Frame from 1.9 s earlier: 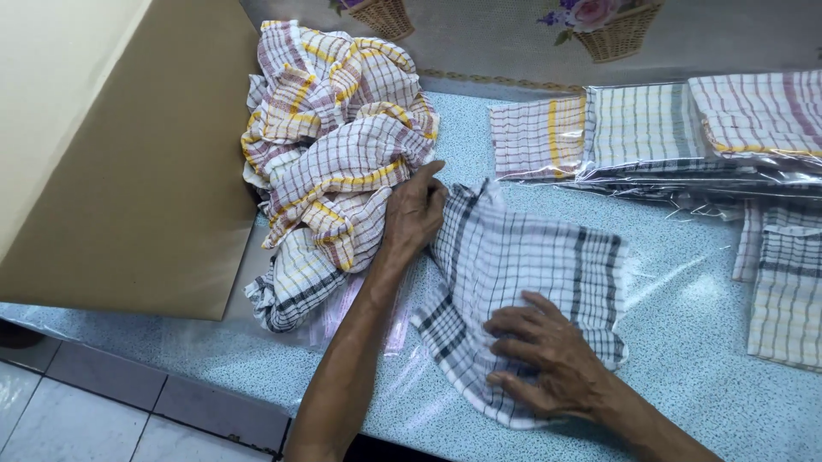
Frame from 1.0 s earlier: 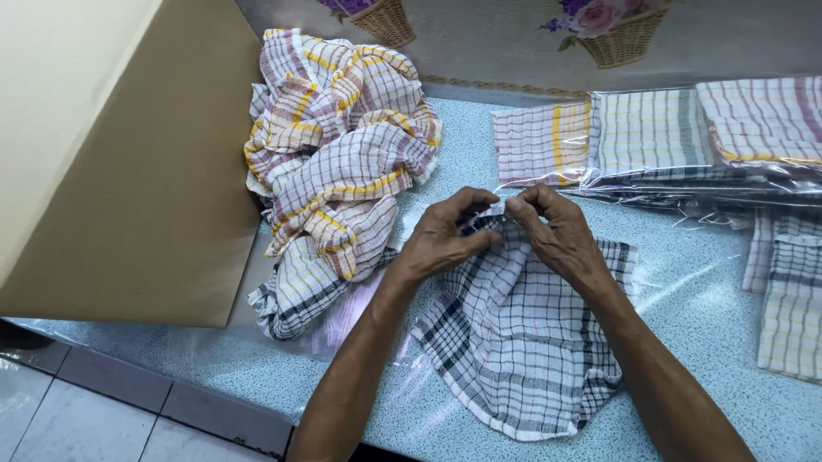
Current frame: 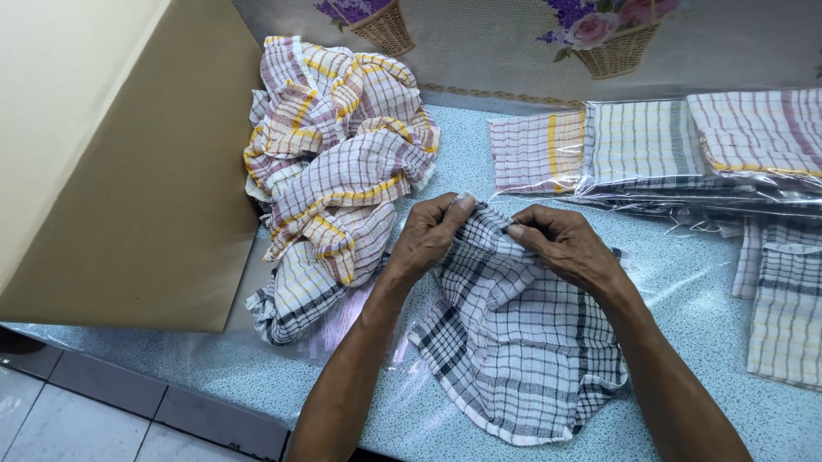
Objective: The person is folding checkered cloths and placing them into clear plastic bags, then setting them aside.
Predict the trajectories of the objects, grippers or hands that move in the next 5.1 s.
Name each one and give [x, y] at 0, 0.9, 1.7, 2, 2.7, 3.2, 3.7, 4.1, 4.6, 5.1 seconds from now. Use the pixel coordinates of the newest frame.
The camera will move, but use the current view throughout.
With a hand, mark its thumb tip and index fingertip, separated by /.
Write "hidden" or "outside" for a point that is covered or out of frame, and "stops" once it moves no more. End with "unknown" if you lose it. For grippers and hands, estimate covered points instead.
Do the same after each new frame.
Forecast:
black and white checkered cloth: [520, 327] [522, 333] [520, 329] [520, 329] [519, 330] [519, 330] [520, 329] [522, 334] [512, 291] [507, 349]
left hand: [471, 197]/[480, 220] [479, 223]/[495, 217] [482, 223]/[497, 233] [486, 233]/[496, 234] [475, 218]/[480, 215] [480, 212]/[481, 226] [486, 210]/[490, 209] [499, 229]/[502, 228] [459, 211]/[463, 205] [452, 195]/[457, 180]
right hand: [517, 230]/[509, 235] [515, 237]/[506, 212] [525, 215]/[519, 235] [524, 215]/[518, 217] [502, 267]/[487, 255] [512, 237]/[502, 237] [517, 242]/[506, 236] [510, 235]/[502, 215] [551, 284]/[534, 296] [430, 461]/outside

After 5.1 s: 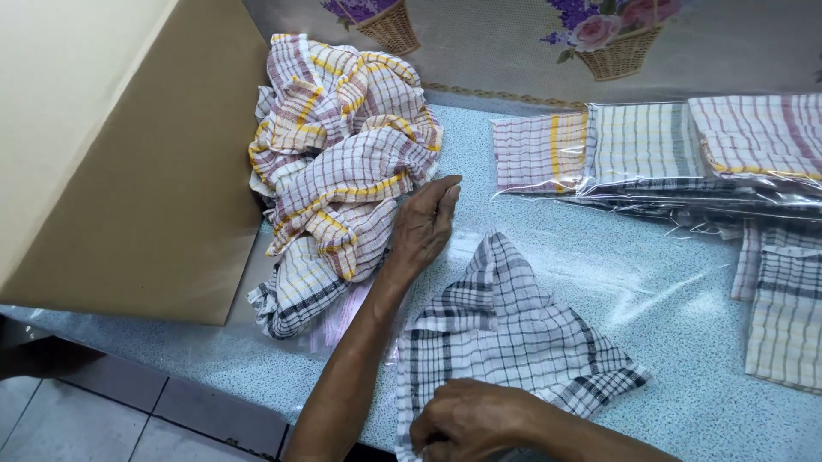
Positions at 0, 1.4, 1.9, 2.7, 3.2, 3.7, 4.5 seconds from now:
black and white checkered cloth: [507, 344] [516, 318] [517, 323] [516, 311] [510, 283] [507, 273] [514, 260]
left hand: [456, 191]/[461, 177] [524, 271]/[515, 197] [529, 276]/[519, 204] [459, 197]/[472, 200] [416, 184]/[419, 190] [395, 176]/[397, 185] [397, 183]/[403, 173]
right hand: [430, 452]/[426, 456] [550, 231]/[542, 247] [551, 223]/[554, 254] [538, 229]/[535, 236] [589, 240]/[621, 243] [595, 243]/[613, 240] [625, 199]/[637, 160]

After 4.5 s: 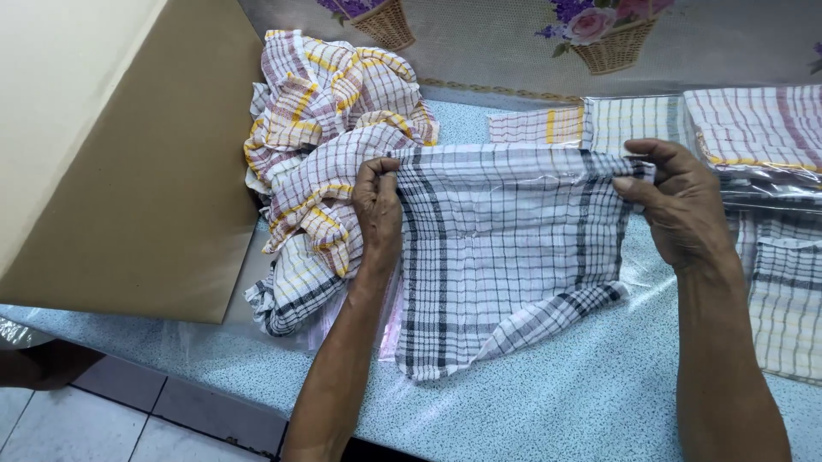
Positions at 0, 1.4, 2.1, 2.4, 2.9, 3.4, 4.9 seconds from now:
black and white checkered cloth: [507, 250] [485, 268] [495, 266] [496, 259] [490, 265] [488, 284] [483, 294]
left hand: [390, 175]/[396, 165] [434, 173]/[440, 166] [424, 171]/[425, 165] [411, 168]/[413, 164] [444, 186]/[446, 164] [474, 210]/[480, 204] [497, 222]/[498, 215]
right hand: [616, 188]/[628, 149] [539, 239]/[541, 225] [559, 220]/[565, 211] [561, 225]/[588, 212] [539, 233]/[551, 219] [521, 241]/[534, 228] [512, 223]/[506, 219]

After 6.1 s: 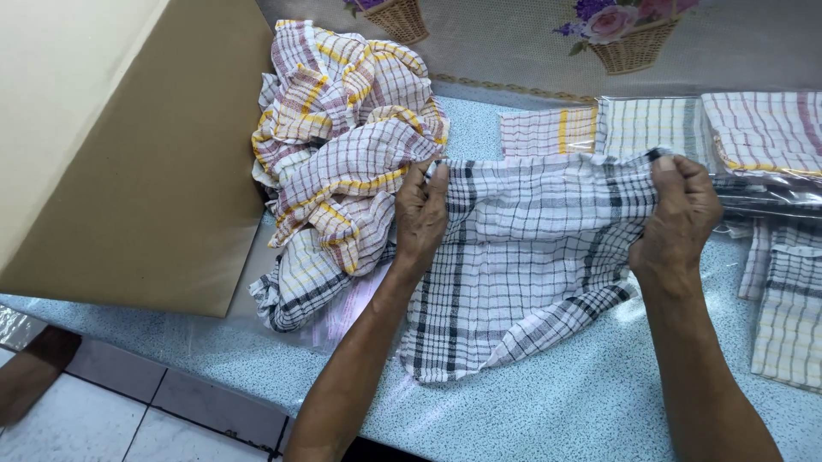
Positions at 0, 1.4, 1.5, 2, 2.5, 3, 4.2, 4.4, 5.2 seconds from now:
black and white checkered cloth: [520, 254] [500, 286] [501, 287] [512, 254] [511, 259] [524, 251] [526, 250] [521, 258] [525, 260]
left hand: [443, 167]/[448, 159] [502, 199]/[509, 196] [501, 200]/[509, 196] [447, 172]/[456, 168] [449, 175]/[454, 175] [474, 196]/[480, 191] [480, 206]/[483, 170] [493, 222]/[507, 202] [498, 211]/[509, 209]
right hand: [659, 161]/[662, 160] [564, 196]/[570, 185] [550, 201]/[558, 194] [463, 304]/[457, 284] [443, 429]/[432, 375] [519, 226]/[511, 219] [497, 243]/[490, 233] [517, 227]/[509, 214] [518, 218]/[512, 198]

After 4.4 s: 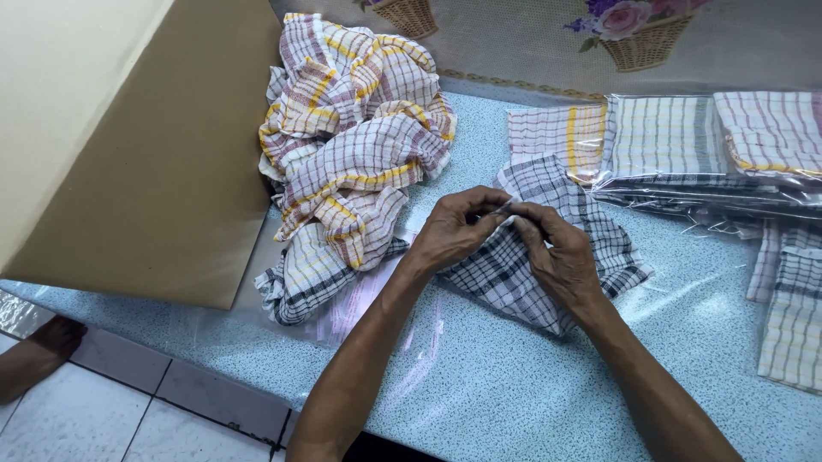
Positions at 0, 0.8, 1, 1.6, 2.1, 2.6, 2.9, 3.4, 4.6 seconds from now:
black and white checkered cloth: [527, 257] [531, 259] [528, 259] [529, 256] [530, 256] [529, 257] [529, 258] [527, 257] [570, 242]
left hand: [499, 220]/[513, 200] [504, 208]/[516, 207] [504, 206]/[516, 204] [506, 204]/[517, 204] [506, 216]/[518, 204] [512, 215]/[520, 202] [513, 224]/[516, 204] [504, 204]/[507, 193] [502, 248]/[500, 237]
right hand: [523, 225]/[515, 212] [524, 216]/[519, 196] [527, 215]/[519, 201] [532, 214]/[532, 205] [533, 218]/[529, 212] [539, 214]/[532, 219] [543, 212]/[534, 224] [522, 224]/[521, 228] [609, 184]/[608, 171]

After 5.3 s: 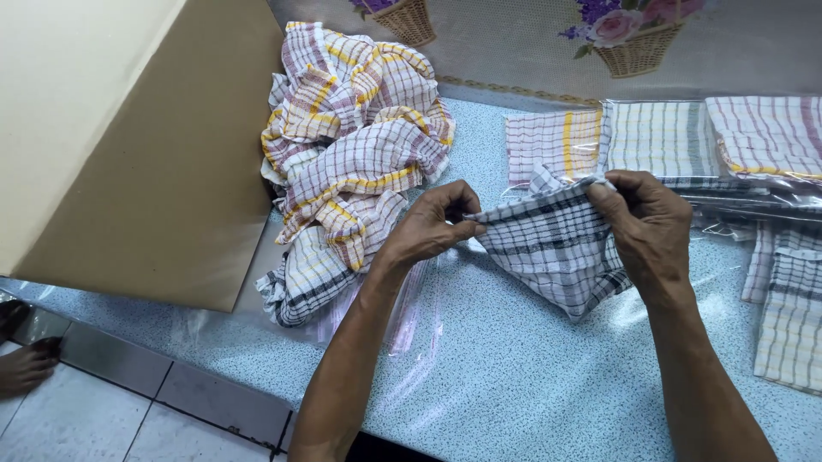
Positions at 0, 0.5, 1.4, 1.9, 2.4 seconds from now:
black and white checkered cloth: [559, 241] [540, 263] [516, 253] [525, 277] [529, 279]
left hand: [483, 228]/[473, 218] [503, 217]/[508, 209] [471, 191]/[477, 179] [499, 225]/[507, 210] [514, 240]/[518, 201]
right hand: [595, 190]/[596, 184] [520, 239]/[532, 223] [522, 275]/[533, 278] [513, 243]/[512, 216] [525, 227]/[519, 213]

